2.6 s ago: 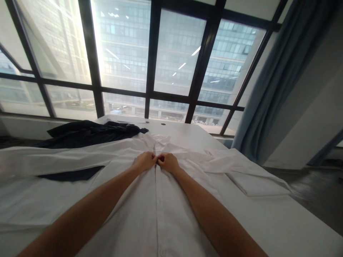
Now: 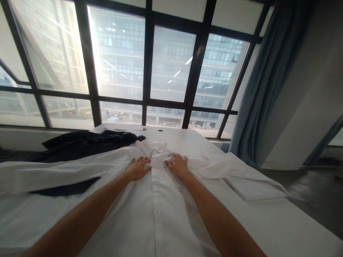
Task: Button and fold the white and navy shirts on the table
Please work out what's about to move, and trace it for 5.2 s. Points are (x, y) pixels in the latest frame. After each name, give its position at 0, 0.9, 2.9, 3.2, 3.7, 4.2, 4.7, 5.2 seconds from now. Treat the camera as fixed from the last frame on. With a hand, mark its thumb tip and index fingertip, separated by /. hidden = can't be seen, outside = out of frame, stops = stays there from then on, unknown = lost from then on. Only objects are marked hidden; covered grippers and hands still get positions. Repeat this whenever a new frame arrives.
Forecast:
white button-up shirt: (154, 190) (154, 184) (162, 223) (162, 221) (162, 224) (162, 223) (161, 219) (161, 220)
left hand: (151, 167)/(151, 161) (142, 142)/(141, 141) (161, 211)/(156, 219) (159, 207)/(156, 219) (160, 209)/(156, 222) (160, 209)/(156, 223) (159, 206)/(156, 221) (157, 209)/(155, 222)
right hand: (165, 161)/(168, 155) (169, 150)/(169, 149) (167, 212)/(167, 218) (164, 211)/(165, 215) (165, 214)/(164, 215) (161, 214)/(164, 217) (161, 211)/(161, 218) (161, 208)/(164, 220)

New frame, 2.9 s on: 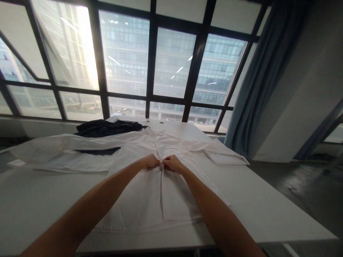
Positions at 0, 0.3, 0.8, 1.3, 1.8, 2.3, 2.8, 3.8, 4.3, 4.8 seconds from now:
white button-up shirt: (160, 168) (160, 167) (160, 168) (160, 167) (160, 166) (160, 167) (160, 167) (159, 172) (157, 162) (157, 162)
left hand: (160, 164)/(157, 166) (159, 161)/(157, 166) (159, 162)/(157, 167) (159, 162)/(157, 167) (159, 161)/(157, 166) (158, 162)/(157, 168) (157, 161)/(157, 162) (160, 183)/(166, 172) (161, 181)/(167, 170) (161, 176)/(165, 168)
right hand: (164, 163)/(163, 165) (162, 162)/(162, 164) (162, 163)/(162, 163) (160, 163)/(162, 164) (160, 162)/(160, 166) (160, 162)/(161, 168) (161, 162)/(162, 167) (179, 155)/(180, 158) unknown

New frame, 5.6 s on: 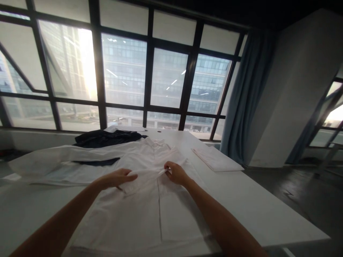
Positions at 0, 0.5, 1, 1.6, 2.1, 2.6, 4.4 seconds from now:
white button-up shirt: (153, 182) (154, 183) (152, 182) (162, 174) (166, 173) (162, 172) (151, 180)
left hand: (138, 174)/(134, 177) (129, 188)/(124, 187) (124, 203)/(107, 204) (169, 145)/(166, 148) (173, 141)/(171, 140) (176, 143)/(176, 144) unknown
right hand: (167, 173)/(164, 170) (177, 169)/(174, 168) (178, 170)/(176, 170) (183, 159)/(181, 159) (185, 158)/(183, 158) (188, 158)/(187, 159) (181, 164)/(183, 160)

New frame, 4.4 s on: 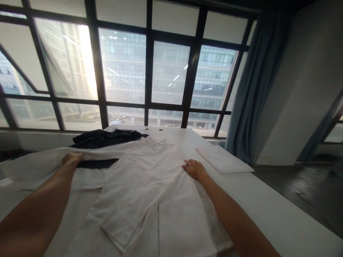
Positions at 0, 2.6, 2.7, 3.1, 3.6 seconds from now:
white button-up shirt: (151, 183) (161, 169) (160, 169) (158, 170) (159, 172)
right hand: (183, 165)/(185, 161) (190, 194)/(186, 186) (190, 195)/(187, 188) (187, 190)/(187, 188) (187, 190)/(187, 187)

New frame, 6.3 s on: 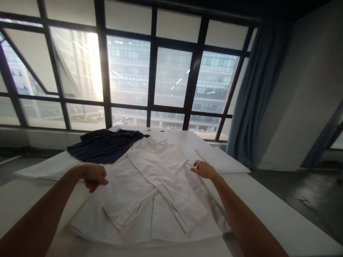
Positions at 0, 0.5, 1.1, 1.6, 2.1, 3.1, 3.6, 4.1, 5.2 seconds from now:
white button-up shirt: (154, 182) (164, 182) (164, 185) (165, 186) (163, 177) (168, 176) (169, 185) (167, 182) (160, 185)
right hand: (192, 171)/(194, 169) (187, 172)/(188, 172) (187, 173)/(188, 173) (184, 170)/(185, 169) (157, 194)/(153, 182) (155, 199)/(149, 180) (194, 172)/(202, 175) (188, 165)/(185, 165) (168, 189)/(164, 172)

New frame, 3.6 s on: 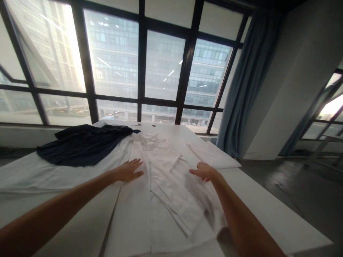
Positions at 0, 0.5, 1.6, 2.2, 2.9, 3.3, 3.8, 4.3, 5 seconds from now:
white button-up shirt: (160, 186) (158, 184) (149, 188) (149, 187) (149, 171) (150, 166) stops
left hand: (143, 173)/(143, 162) (142, 188)/(144, 175) (147, 205)/(155, 195) (150, 191)/(155, 185) (148, 194)/(156, 179) (147, 190)/(156, 177) (146, 184)/(155, 179) (148, 186)/(156, 180) (148, 190)/(157, 179)
right hand: (187, 170)/(195, 172) (181, 164)/(177, 164) (159, 192)/(154, 172) (170, 222)/(154, 184) (165, 142)/(161, 142) (161, 139)/(161, 141) (167, 139)/(164, 140) (160, 133)/(161, 133) (159, 138)/(160, 139)

